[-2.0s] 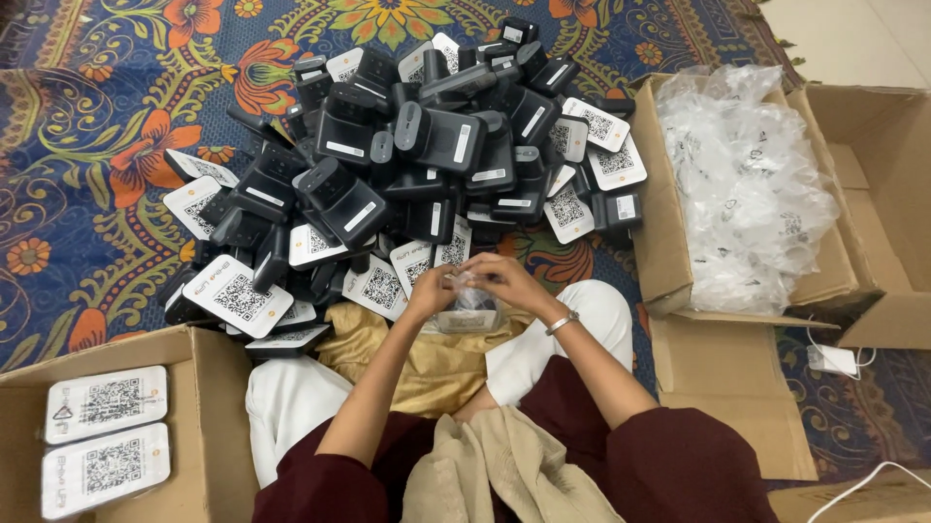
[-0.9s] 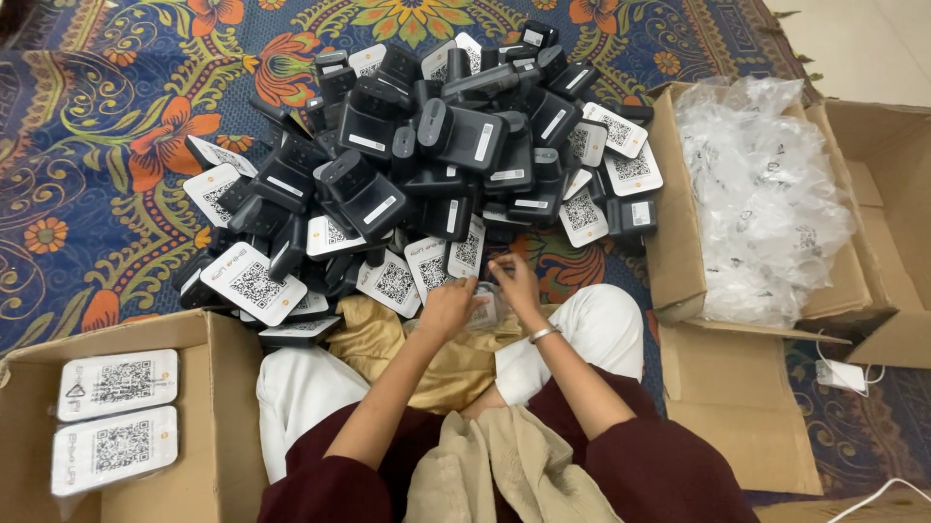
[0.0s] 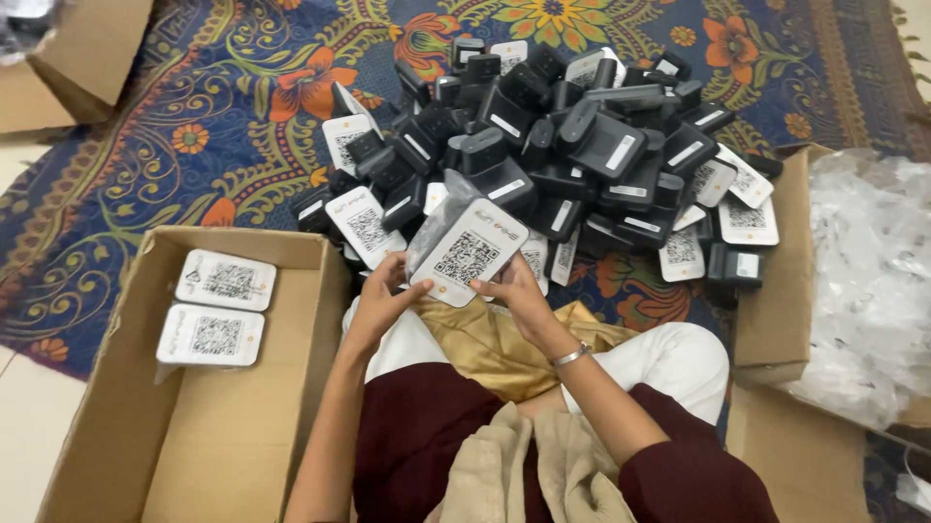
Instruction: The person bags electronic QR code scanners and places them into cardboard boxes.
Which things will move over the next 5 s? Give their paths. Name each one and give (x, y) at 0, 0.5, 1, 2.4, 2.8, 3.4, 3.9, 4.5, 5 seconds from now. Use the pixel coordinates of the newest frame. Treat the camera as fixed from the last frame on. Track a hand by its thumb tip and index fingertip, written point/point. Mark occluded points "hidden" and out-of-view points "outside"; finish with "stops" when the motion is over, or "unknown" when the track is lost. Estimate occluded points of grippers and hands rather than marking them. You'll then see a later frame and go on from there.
QR code scanner in clear bag: (468, 253) (244, 324) (178, 399) (210, 359) stops
clear plastic bag: hidden hidden hidden hidden hidden hidden (609, 286) (559, 232) (598, 252)
left hand: (430, 281)/(423, 257) (271, 353)/(241, 337) (213, 408)/(185, 411) (389, 233)/(367, 217) (693, 236)/(688, 216) (733, 263)/(727, 245) (571, 226)/(589, 240) (531, 229)/(535, 237) (538, 239)/(533, 233)
right hand: (472, 285)/(483, 242) (279, 336)/(271, 266) (307, 398)/(293, 396) (415, 283)/(398, 242) (682, 236)/(690, 223) (823, 270)/(832, 261) (647, 264)/(659, 245) (670, 258)/(645, 254) (684, 263)/(667, 273)

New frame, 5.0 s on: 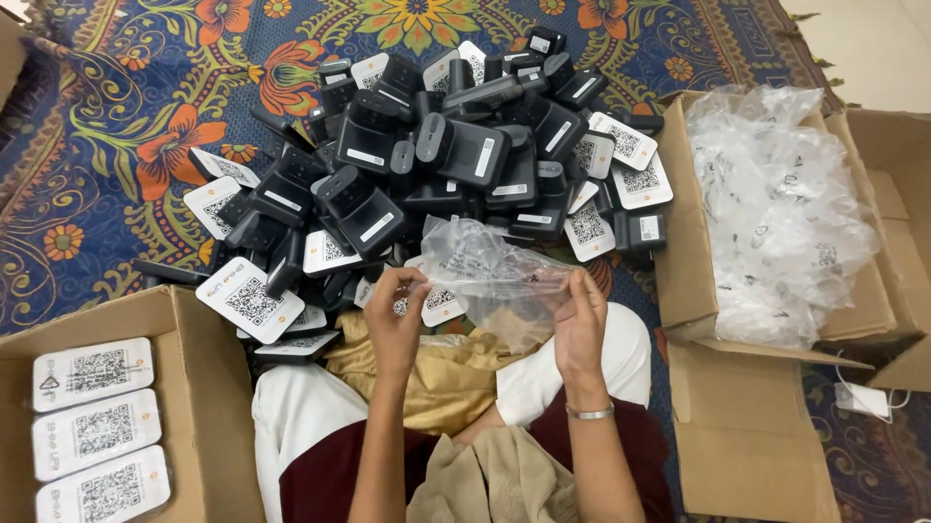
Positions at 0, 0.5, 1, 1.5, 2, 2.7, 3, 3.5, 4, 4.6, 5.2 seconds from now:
clear plastic bag: (492, 282) (489, 288) (470, 313) (486, 309) (470, 299) (380, 325) (384, 318) (469, 317) (473, 325) (441, 313) (490, 288)
black QR code scanner: (361, 211) (361, 211) (361, 211) (361, 211) (361, 211) (381, 205) (376, 216) (542, 292) (514, 295) (459, 310) (487, 291)
left hand: (428, 282)/(422, 278) (404, 274)/(395, 251) (391, 277)/(399, 299) (500, 297)/(455, 274) (432, 281)/(429, 282) (334, 296)/(333, 282) (361, 315)/(347, 281) (434, 311)/(437, 268) (450, 318)/(459, 268) (494, 336)/(513, 270) (523, 313)/(546, 257)
right hand: (577, 275)/(564, 288) (539, 285)/(532, 248) (530, 304)/(523, 287) (544, 314)/(516, 280) (566, 275)/(528, 263) (406, 236)/(383, 217) (419, 237)/(399, 218) (594, 260)/(575, 245) (561, 268)/(537, 271) (502, 313)/(495, 292) (527, 281)/(532, 277)

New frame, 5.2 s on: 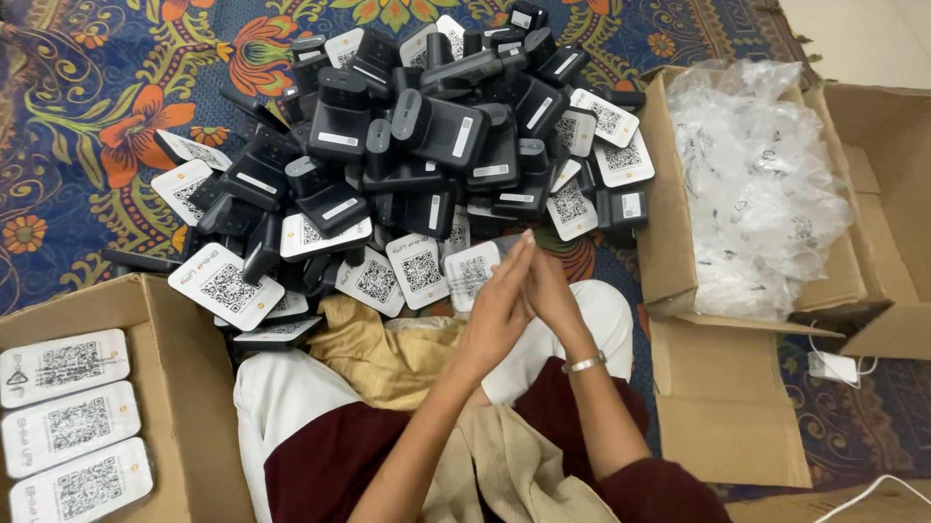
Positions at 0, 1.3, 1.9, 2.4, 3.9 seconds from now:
black QR code scanner: (477, 275) (494, 283) (480, 289) (479, 281) (489, 290)
left hand: (514, 296)/(535, 238) (448, 243)/(451, 243) (435, 275)/(426, 269) (457, 241)/(457, 241) (480, 295)/(486, 283)
right hand: (517, 264)/(522, 261) (554, 264)/(557, 254) (520, 261)/(532, 231) (507, 283)/(494, 282) (510, 255)/(517, 256)

